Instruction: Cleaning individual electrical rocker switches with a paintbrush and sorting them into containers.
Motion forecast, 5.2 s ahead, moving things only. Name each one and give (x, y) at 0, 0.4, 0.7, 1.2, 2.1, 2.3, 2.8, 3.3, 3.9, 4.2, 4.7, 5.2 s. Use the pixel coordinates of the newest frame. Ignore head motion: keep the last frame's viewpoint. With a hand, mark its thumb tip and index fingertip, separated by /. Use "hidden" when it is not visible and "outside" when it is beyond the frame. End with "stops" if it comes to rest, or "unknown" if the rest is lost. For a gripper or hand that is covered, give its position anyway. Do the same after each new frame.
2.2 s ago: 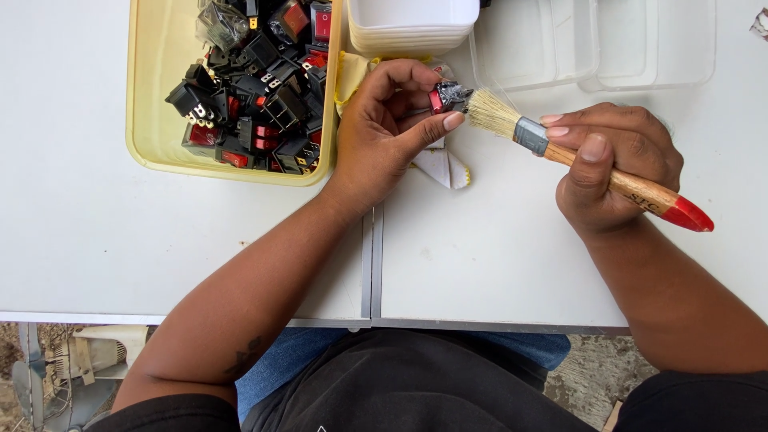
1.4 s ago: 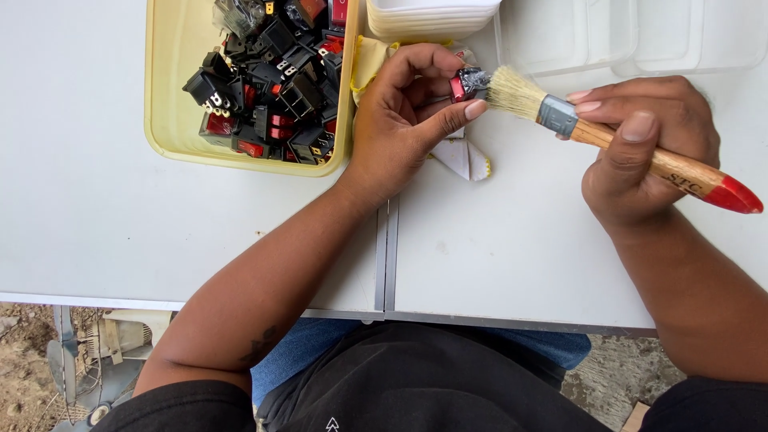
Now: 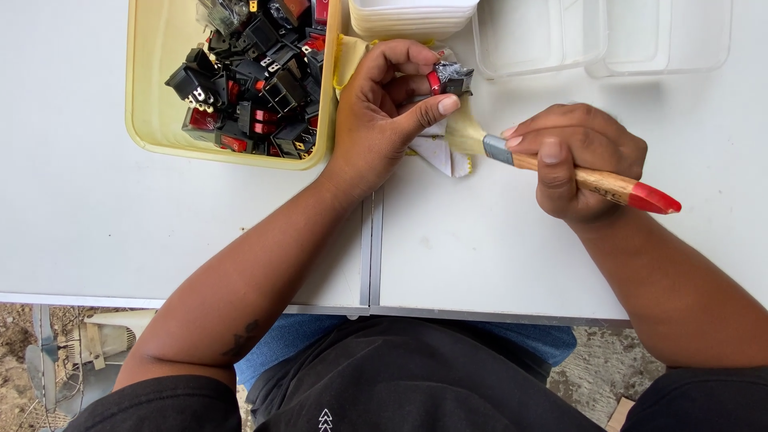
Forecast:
wooden paintbrush with red tip: (564, 169) (550, 181) (517, 196) (529, 178) (518, 199) (567, 149) (576, 124) (571, 134) (583, 133) (581, 154) (588, 147) (587, 133)
left hand: (453, 103)/(429, 63) (448, 103)/(422, 61) (447, 99)/(421, 61) (439, 93)/(417, 58) (441, 93)/(422, 55) (443, 94)/(423, 54) (442, 95)/(434, 54) (436, 88)/(430, 51) (440, 91)/(434, 51) stops
right hand: (553, 137)/(520, 147) (544, 167)/(521, 161) (508, 201)/(488, 180) (519, 190)/(501, 165) (509, 214)/(487, 186) (577, 163)/(556, 134) (589, 124)/(568, 107) (591, 114)/(557, 117) (604, 108)/(566, 112) (614, 148)/(569, 139) (630, 142)/(589, 124) (619, 106)/(573, 108)

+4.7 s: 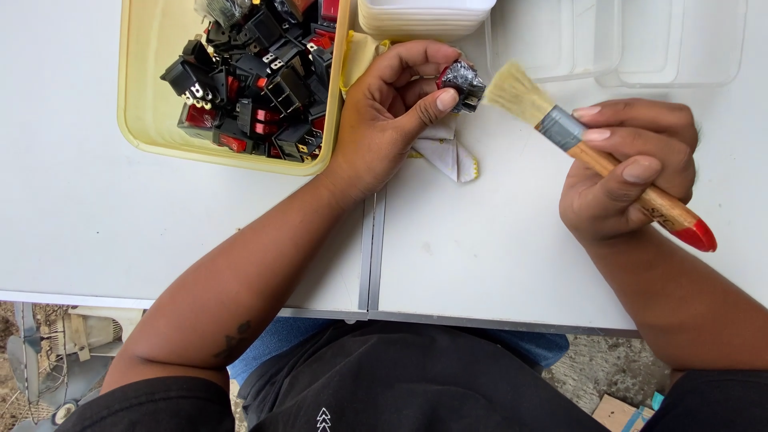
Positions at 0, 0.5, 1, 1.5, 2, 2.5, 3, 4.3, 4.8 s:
wooden paintbrush with red tip: (602, 162) (601, 146) (631, 121) (571, 175) (569, 124) outside outside outside outside
red and black rocker switch with clear cover: (461, 84) (459, 83) (458, 82) (457, 96) (505, 84) outside outside stops
black rocker switch with covered reddish button: (298, 6) (298, 6) (298, 6) (298, 6) (298, 6) (298, 6) (298, 6) (298, 6) (423, 37)
left hand: (453, 98)/(450, 57) (454, 96)/(450, 57) (450, 92)/(448, 56) (448, 91)/(453, 60) (467, 123)/(469, 78) (468, 112)/(472, 85) (478, 116)/(481, 97) (481, 169)/(488, 163) (473, 164)/(483, 159)
right hand: (648, 160)/(604, 137) (638, 122)/(587, 119) (677, 107)/(614, 107) (522, 146)/(531, 181) (498, 95)/(539, 47) outside outside outside outside

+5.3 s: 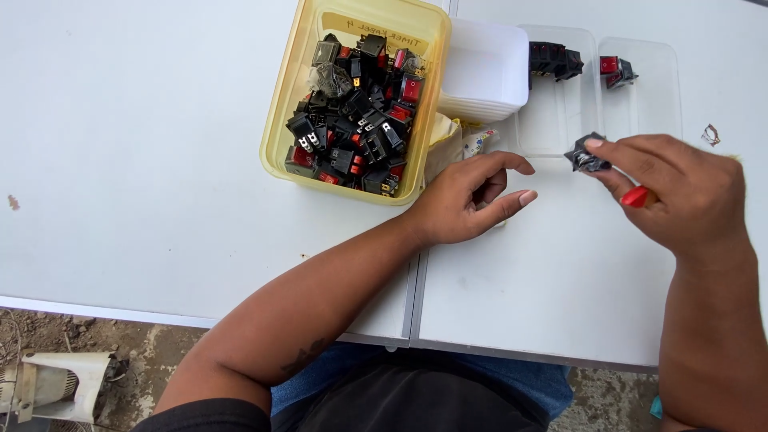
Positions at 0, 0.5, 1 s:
wooden paintbrush with red tip: (672, 190) (616, 221) (604, 223)
black rocker switch with covered reddish button: (589, 154) (542, 203) (529, 215)
left hand: (527, 199)/(527, 180) (532, 243)/(541, 190) (531, 241)/(541, 203)
right hand: (590, 166)/(594, 143) (553, 201)/(551, 203) (541, 216)/(535, 211)

